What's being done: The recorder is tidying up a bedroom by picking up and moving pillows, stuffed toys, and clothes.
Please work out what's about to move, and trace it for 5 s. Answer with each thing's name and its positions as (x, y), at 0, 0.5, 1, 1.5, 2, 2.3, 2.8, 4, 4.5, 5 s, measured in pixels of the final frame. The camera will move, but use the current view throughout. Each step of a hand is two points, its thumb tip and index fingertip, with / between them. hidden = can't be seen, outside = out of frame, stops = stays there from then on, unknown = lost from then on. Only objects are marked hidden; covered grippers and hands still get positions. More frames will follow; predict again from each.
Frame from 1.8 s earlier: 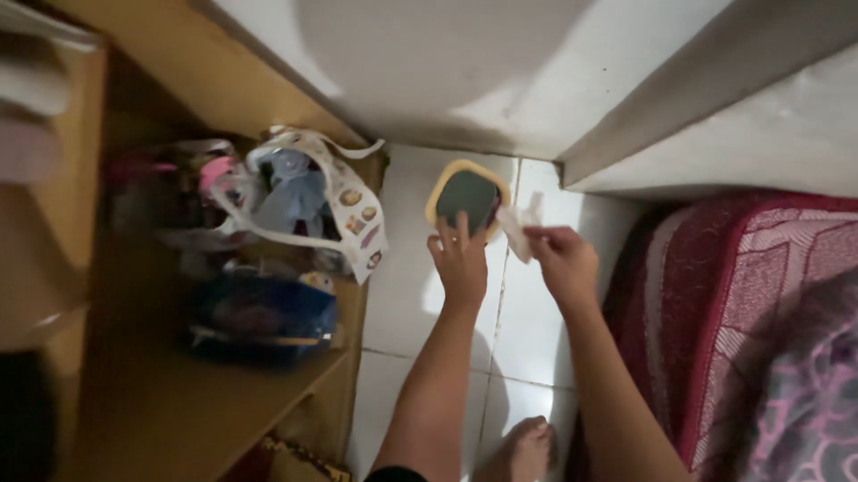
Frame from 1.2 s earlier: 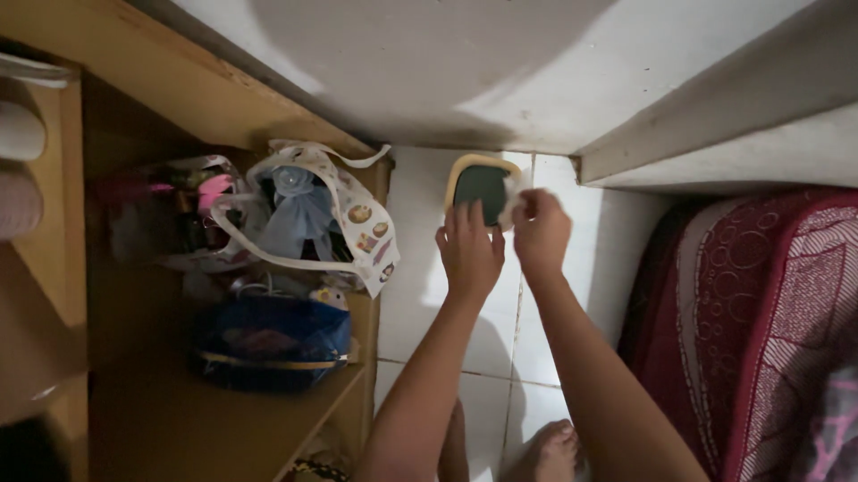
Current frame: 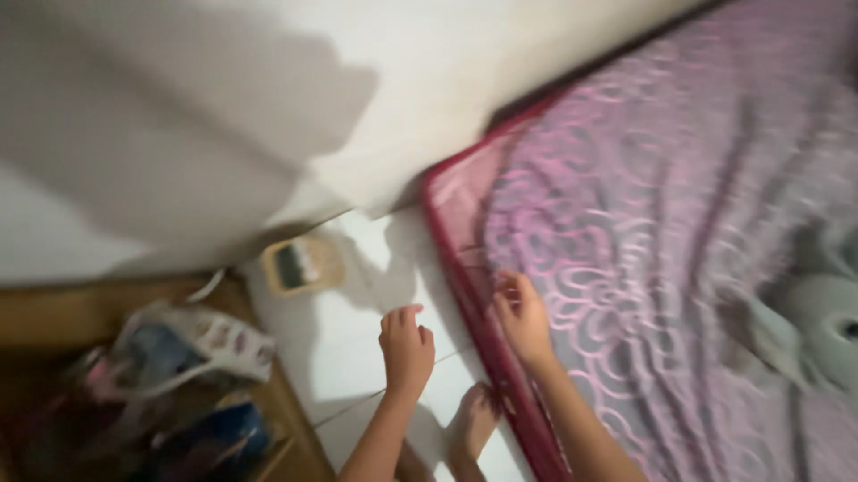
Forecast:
grey plush bunny: (811, 315) (811, 315) (849, 246) outside hidden hidden hidden hidden outside outside
left hand: (419, 329)/(416, 310) (477, 284)/(479, 270) (489, 280)/(492, 264) (525, 346)/(539, 342) outside unknown
right hand: (499, 297)/(501, 275) (712, 284)/(821, 289) (762, 310)/(753, 313) outside unknown

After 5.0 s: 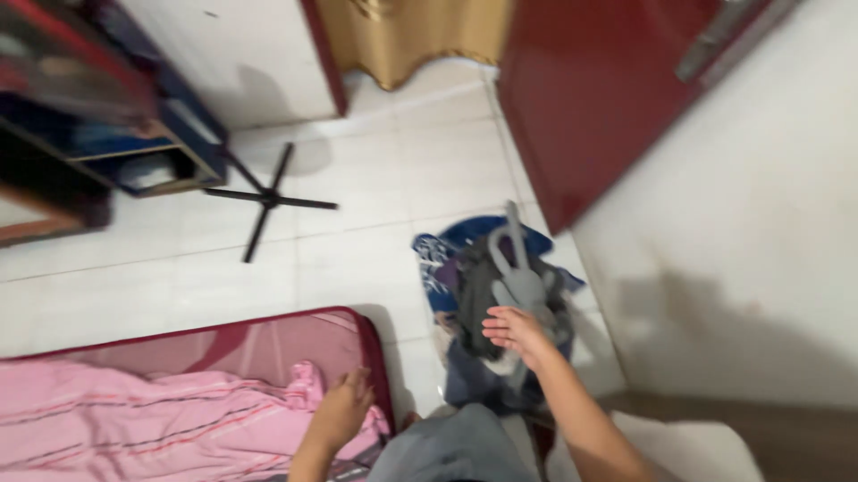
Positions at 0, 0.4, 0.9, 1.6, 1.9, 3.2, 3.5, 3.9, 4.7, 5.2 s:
left hand: (371, 390)/(365, 369) (298, 392)/(311, 371) (207, 371)/(214, 361) (90, 402)/(96, 391) outside outside outside outside outside outside
right hand: (502, 311)/(490, 312) (380, 351)/(371, 360) (221, 278)/(216, 292) outside outside outside outside outside outside outside

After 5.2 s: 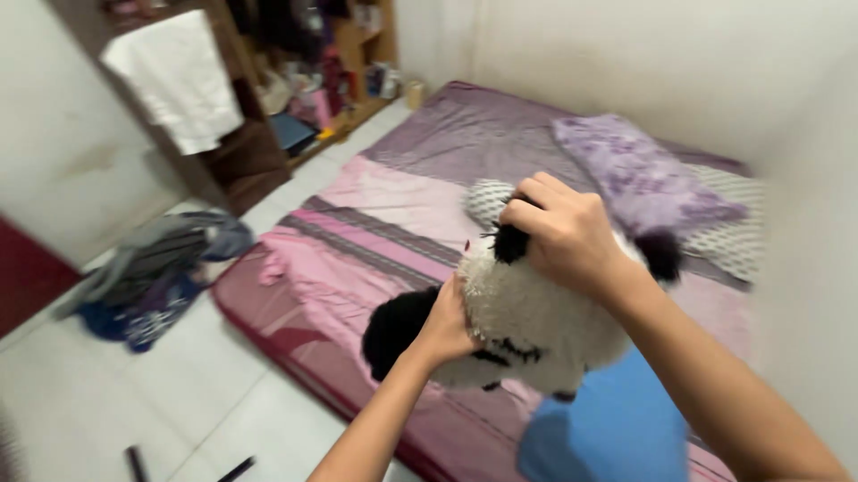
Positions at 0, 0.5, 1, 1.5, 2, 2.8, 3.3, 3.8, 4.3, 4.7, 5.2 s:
black and white plush panda: (523, 315) (355, 268) (305, 208) (183, 170) (89, 199) (133, 206) stops
left hand: (496, 330)/(483, 264) (316, 261)/(276, 227) (240, 187)/(199, 144) (110, 170)/(112, 155) (30, 187)/(26, 176) (119, 208)/(124, 205) (144, 189)/(153, 190) (234, 210)/(243, 212) (300, 238)/(307, 242) (369, 278)/(374, 285) (461, 327)/(466, 336)
right hand: (528, 222)/(513, 216) (343, 185)/(340, 150) (338, 190)/(338, 174) (199, 141)/(195, 128) (122, 183)/(122, 172) (157, 188)/(164, 197) (170, 165)/(171, 172) (258, 204)/(258, 208) (318, 269)/(317, 268) (350, 342)/(349, 341) (490, 403)/(484, 399)

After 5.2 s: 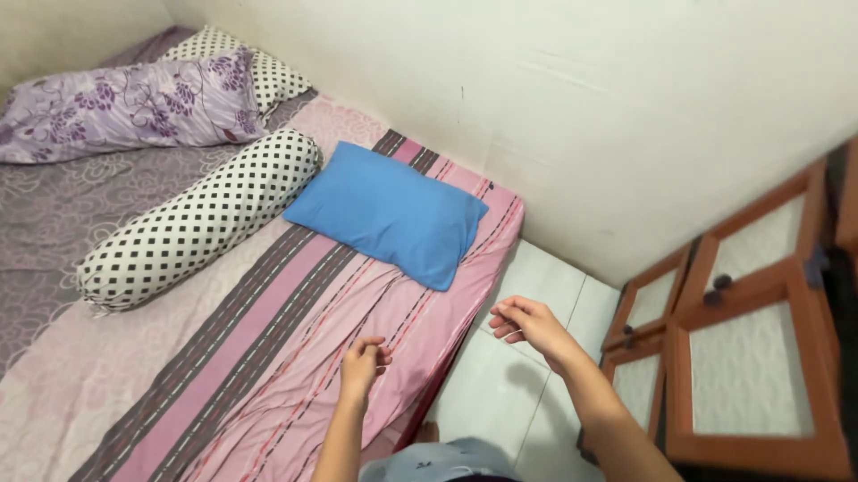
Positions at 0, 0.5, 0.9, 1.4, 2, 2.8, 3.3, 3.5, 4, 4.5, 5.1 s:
blue pillow: (389, 214) (389, 214) (389, 214) (389, 210) (397, 174) (370, 264) outside outside outside outside outside
left hand: (372, 347)/(382, 341) (397, 283)/(403, 280) (421, 234)/(425, 235) (434, 248)/(438, 245) (440, 274)/(444, 272) unknown
right hand: (504, 307)/(493, 315) (502, 209)/(495, 218) (478, 197)/(475, 205) (461, 211)/(470, 232) (438, 168)/(434, 177) (321, 219)/(320, 233) outside outside outside unknown

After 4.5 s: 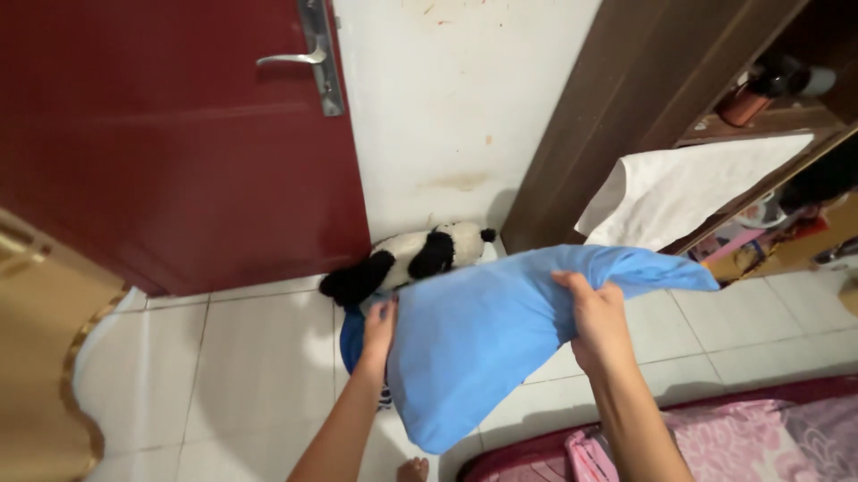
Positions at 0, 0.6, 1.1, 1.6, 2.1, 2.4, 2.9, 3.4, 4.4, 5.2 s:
blue pillow: (503, 321) (417, 287) stops
left hand: (395, 300)/(392, 303) (422, 359)/(429, 361) (533, 415)/(543, 420) outside outside outside outside outside outside outside
right hand: (560, 278)/(549, 283) (509, 368)/(506, 375) outside outside outside outside unknown

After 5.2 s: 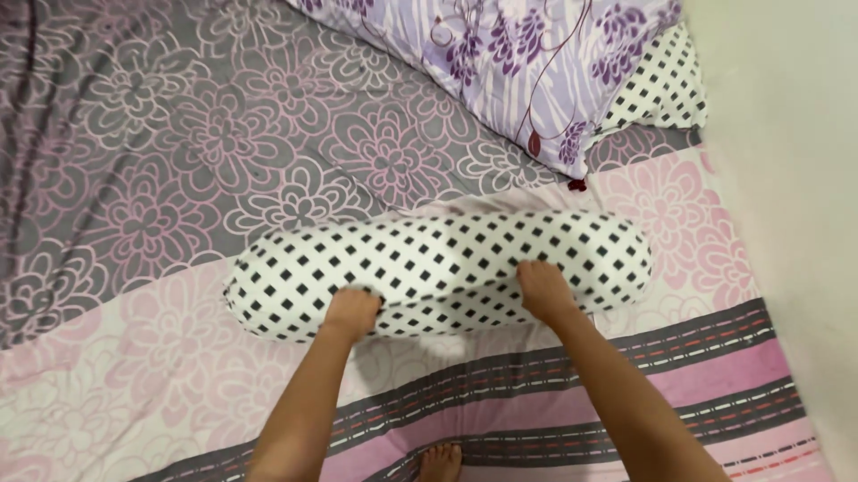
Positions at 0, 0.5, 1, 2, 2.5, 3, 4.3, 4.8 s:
white bolster with black diamonds: (437, 274) outside outside outside hidden hidden outside hidden
left hand: (371, 309)/(368, 311) outside unknown
right hand: (525, 280)/(522, 274) (583, 406)/(583, 401) outside outside unknown

